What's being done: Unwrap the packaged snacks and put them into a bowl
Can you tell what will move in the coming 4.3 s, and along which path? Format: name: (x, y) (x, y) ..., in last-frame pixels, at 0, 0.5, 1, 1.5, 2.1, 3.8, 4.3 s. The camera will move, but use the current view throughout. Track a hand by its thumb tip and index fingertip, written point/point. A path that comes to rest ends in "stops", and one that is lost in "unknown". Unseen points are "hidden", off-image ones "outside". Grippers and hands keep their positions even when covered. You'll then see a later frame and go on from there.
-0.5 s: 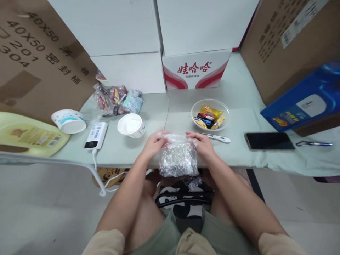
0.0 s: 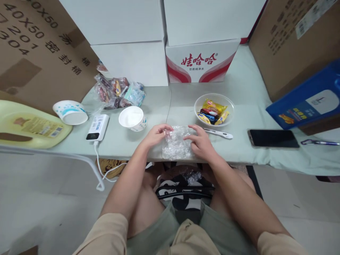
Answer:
clear plastic wrap: (177, 142) (180, 142) (179, 135) (180, 135) (182, 131) hidden hidden
left hand: (171, 133)/(172, 131) (171, 140)/(167, 127) (175, 133)/(173, 125) (172, 131)/(172, 126) (169, 130)/(162, 127) (170, 143)/(174, 146) (171, 144)/(175, 146)
right hand: (193, 143)/(184, 140) (187, 139)/(192, 123) (187, 135)/(188, 133) (194, 134)/(190, 131) (191, 136)/(196, 133) unknown

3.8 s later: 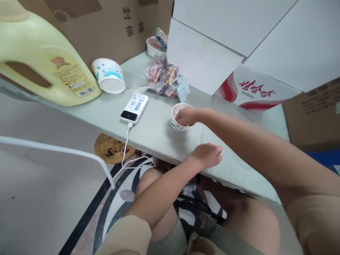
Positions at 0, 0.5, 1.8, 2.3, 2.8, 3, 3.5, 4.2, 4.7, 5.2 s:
teal and blue snack packets: (183, 90) (183, 92) (229, 152) (228, 147) (219, 135) (220, 134) (218, 132) (218, 138) (219, 150) (227, 147)
clear plastic wrap: (183, 90) (183, 92) (230, 153) (228, 147) (219, 136) (221, 135) (219, 132) (219, 139) (219, 150) (223, 139)
white utility knife: (251, 160) (251, 160) (251, 160) (251, 160) (251, 160) (244, 154) (239, 151) (240, 149) (252, 158) (252, 158)
left hand: (217, 155)/(218, 158) (220, 156)/(220, 159) (244, 161)/(237, 149) (244, 153)/(235, 141) (232, 143)/(225, 133) (233, 143)/(227, 131) (230, 141)/(224, 130) (231, 142)/(221, 129) (232, 148)/(226, 142) (224, 122)/(221, 123)

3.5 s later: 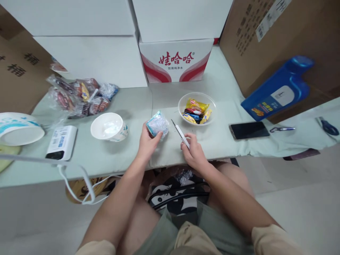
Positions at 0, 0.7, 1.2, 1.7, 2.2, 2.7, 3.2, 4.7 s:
teal and blue snack packets: (158, 125) (162, 131) (168, 142) (170, 137) (172, 138) (172, 139) (179, 137) (206, 114)
clear plastic wrap: (159, 125) (163, 131) (168, 142) (165, 131) (170, 150) (173, 151) (156, 144) (160, 143)
left hand: (163, 132)/(155, 123) (163, 132)/(152, 123) (166, 138)/(164, 133) (146, 117)/(149, 117) (165, 145)/(163, 148) (165, 144)/(163, 150) (142, 130)/(149, 137) (140, 125)/(141, 128)
right hand: (182, 144)/(180, 137) (190, 141)/(184, 132) (175, 146)/(171, 136) (182, 145)/(176, 141) (173, 163)/(166, 160) (175, 154)/(168, 154) (180, 136)/(175, 135) (210, 112)/(209, 107)

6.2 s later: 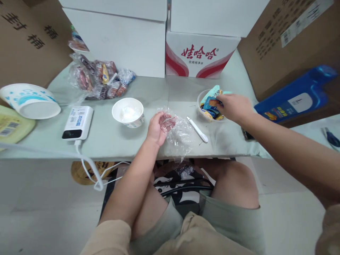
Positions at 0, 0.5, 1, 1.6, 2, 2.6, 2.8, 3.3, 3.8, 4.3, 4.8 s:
teal and blue snack packets: (214, 101) (214, 96) (211, 98) (205, 99) (205, 93) (206, 102) (205, 102) (211, 98) stops
clear plastic wrap: (177, 135) (178, 134) (179, 134) (178, 135) (176, 135) (177, 133) (177, 134) (177, 138) (188, 142) (174, 135) (188, 130)
left hand: (164, 112)/(164, 114) (167, 111)/(165, 115) (166, 111)/(165, 115) (165, 110)/(165, 115) (164, 110)/(164, 116) (166, 111)/(165, 116) (165, 111)/(165, 115) (167, 112)/(173, 120) (175, 130)/(176, 128) (157, 116)/(165, 109) (177, 123)/(171, 113)
right hand: (215, 104)/(215, 105) (209, 110)/(210, 110) (212, 107)/(212, 93) (206, 101)/(202, 98) (201, 94)/(199, 91) (202, 106)/(200, 103) (204, 101)/(202, 98) (186, 141)/(185, 136) (207, 129)/(202, 124) (194, 148)/(190, 126) (219, 120)/(216, 111)

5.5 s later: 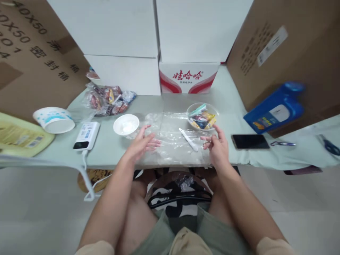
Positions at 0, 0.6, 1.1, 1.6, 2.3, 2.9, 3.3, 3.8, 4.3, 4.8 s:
clear plastic wrap: (175, 138) (173, 140) (176, 144) (172, 154) (178, 148) (176, 144) (173, 153) (174, 149) (172, 148) (169, 143)
left hand: (157, 134)/(150, 125) (155, 137)/(153, 128) (154, 147)/(149, 146) (153, 129)/(149, 130) (165, 129)/(173, 133) (176, 139)/(175, 140) (171, 137)/(169, 135) (166, 140)/(170, 138) (161, 139)/(166, 137) (165, 138)/(160, 125)
right hand: (211, 132)/(213, 124) (208, 138)/(209, 128) (210, 140)/(210, 144) (209, 150)/(200, 144) (179, 143)/(182, 143) (181, 142)/(180, 139) (187, 139)/(185, 129) (183, 142)/(187, 125) (188, 154)/(177, 151) (186, 161)/(174, 147)

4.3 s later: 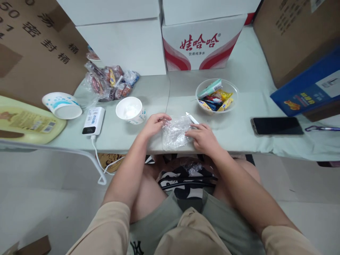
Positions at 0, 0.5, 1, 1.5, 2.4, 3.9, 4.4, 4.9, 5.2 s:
clear plastic wrap: (177, 133) (175, 128) (181, 133) (182, 126) (188, 122) (189, 130) (145, 101) (140, 110) (137, 114)
left hand: (165, 124)/(171, 122) (169, 122)/(163, 108) (175, 126)/(171, 115) (176, 123)/(174, 120) (181, 126)/(178, 117) (190, 137)/(187, 130) (180, 132)/(179, 131) (176, 141)/(181, 141) (174, 142)/(180, 143)
right hand: (195, 140)/(183, 137) (193, 147)/(180, 132) (186, 127)/(188, 127) (190, 123)/(187, 119) (193, 128)/(196, 128) (192, 125)/(195, 124) (147, 109)/(146, 107) (119, 97)/(124, 101) (121, 99)/(121, 93)

